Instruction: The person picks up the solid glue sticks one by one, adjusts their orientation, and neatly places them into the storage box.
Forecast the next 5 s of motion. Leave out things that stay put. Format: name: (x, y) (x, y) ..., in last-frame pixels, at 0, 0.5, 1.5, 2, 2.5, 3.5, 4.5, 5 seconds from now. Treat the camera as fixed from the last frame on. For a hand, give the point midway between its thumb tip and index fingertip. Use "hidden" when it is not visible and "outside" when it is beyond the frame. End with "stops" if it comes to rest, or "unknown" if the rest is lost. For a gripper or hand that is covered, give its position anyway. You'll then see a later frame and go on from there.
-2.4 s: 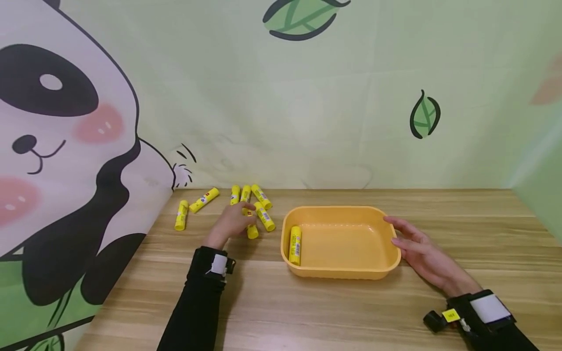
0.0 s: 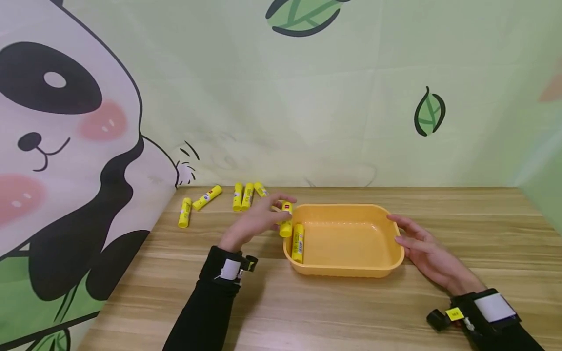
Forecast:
yellow glue stick: (286, 219) (294, 222) (305, 226) (308, 226) (312, 228) (311, 238) (312, 248) hidden
left hand: (290, 206) (298, 209) (308, 216) (313, 217) (317, 221) (316, 229) (310, 235) (307, 227)

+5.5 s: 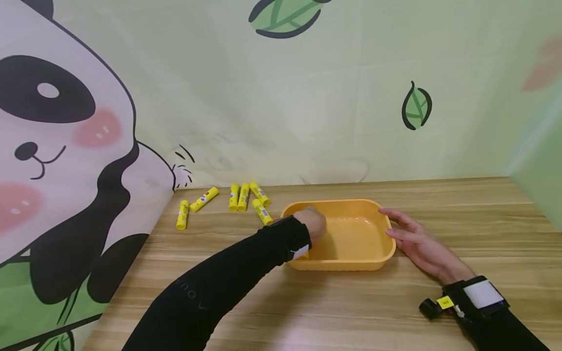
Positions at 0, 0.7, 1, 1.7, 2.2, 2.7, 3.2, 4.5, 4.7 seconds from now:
left hand: (302, 228) (306, 228) (314, 220) (311, 207) (307, 207) (299, 201) (282, 195) (266, 194) (266, 196)

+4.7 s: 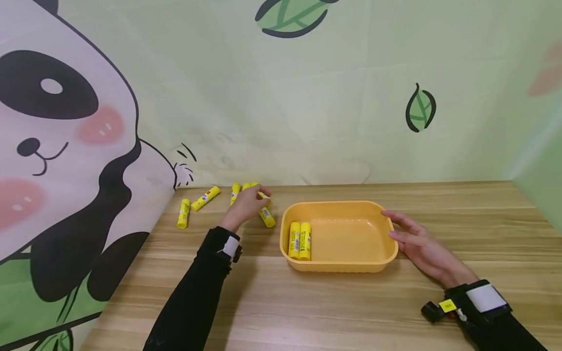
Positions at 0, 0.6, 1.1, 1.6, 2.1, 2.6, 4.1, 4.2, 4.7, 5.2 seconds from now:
left hand: (268, 196) (266, 199) (265, 203) (265, 206) (265, 210) (265, 212) (264, 209) (264, 209) (265, 206) (268, 204)

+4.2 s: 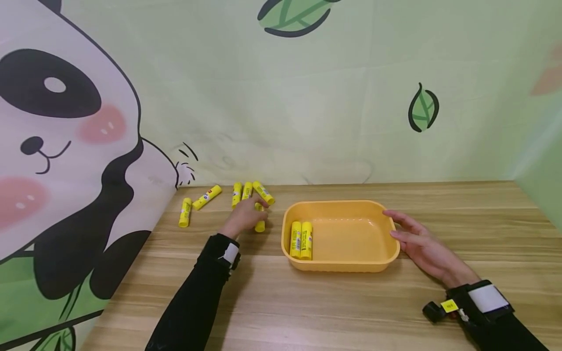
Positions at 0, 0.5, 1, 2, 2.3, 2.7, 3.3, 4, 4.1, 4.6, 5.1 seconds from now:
yellow glue stick: (260, 218) (261, 216) (262, 213) (272, 212) (281, 216) (292, 219) (303, 224) (311, 228) (314, 230) (318, 231) (316, 234)
left hand: (266, 208) (267, 206) (269, 203) (279, 201) (286, 204) (296, 208) (307, 214) (315, 220) (316, 221) (322, 226) (322, 229)

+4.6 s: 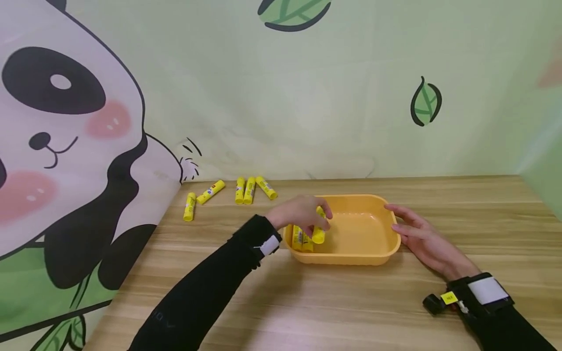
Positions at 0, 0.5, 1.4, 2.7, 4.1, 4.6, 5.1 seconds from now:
yellow glue stick: (320, 225) (318, 229) (320, 234) stops
left hand: (324, 221) (323, 224) (324, 228) (320, 234) (319, 206) (301, 186) (283, 176)

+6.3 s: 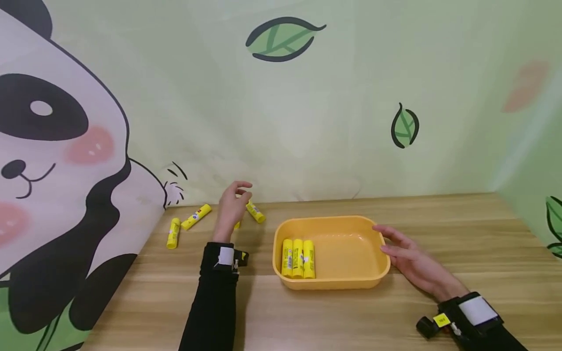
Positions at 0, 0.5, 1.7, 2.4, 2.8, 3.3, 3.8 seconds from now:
left hand: (252, 188) (255, 195) (259, 209) (260, 208) (260, 209) (263, 214) (269, 202)

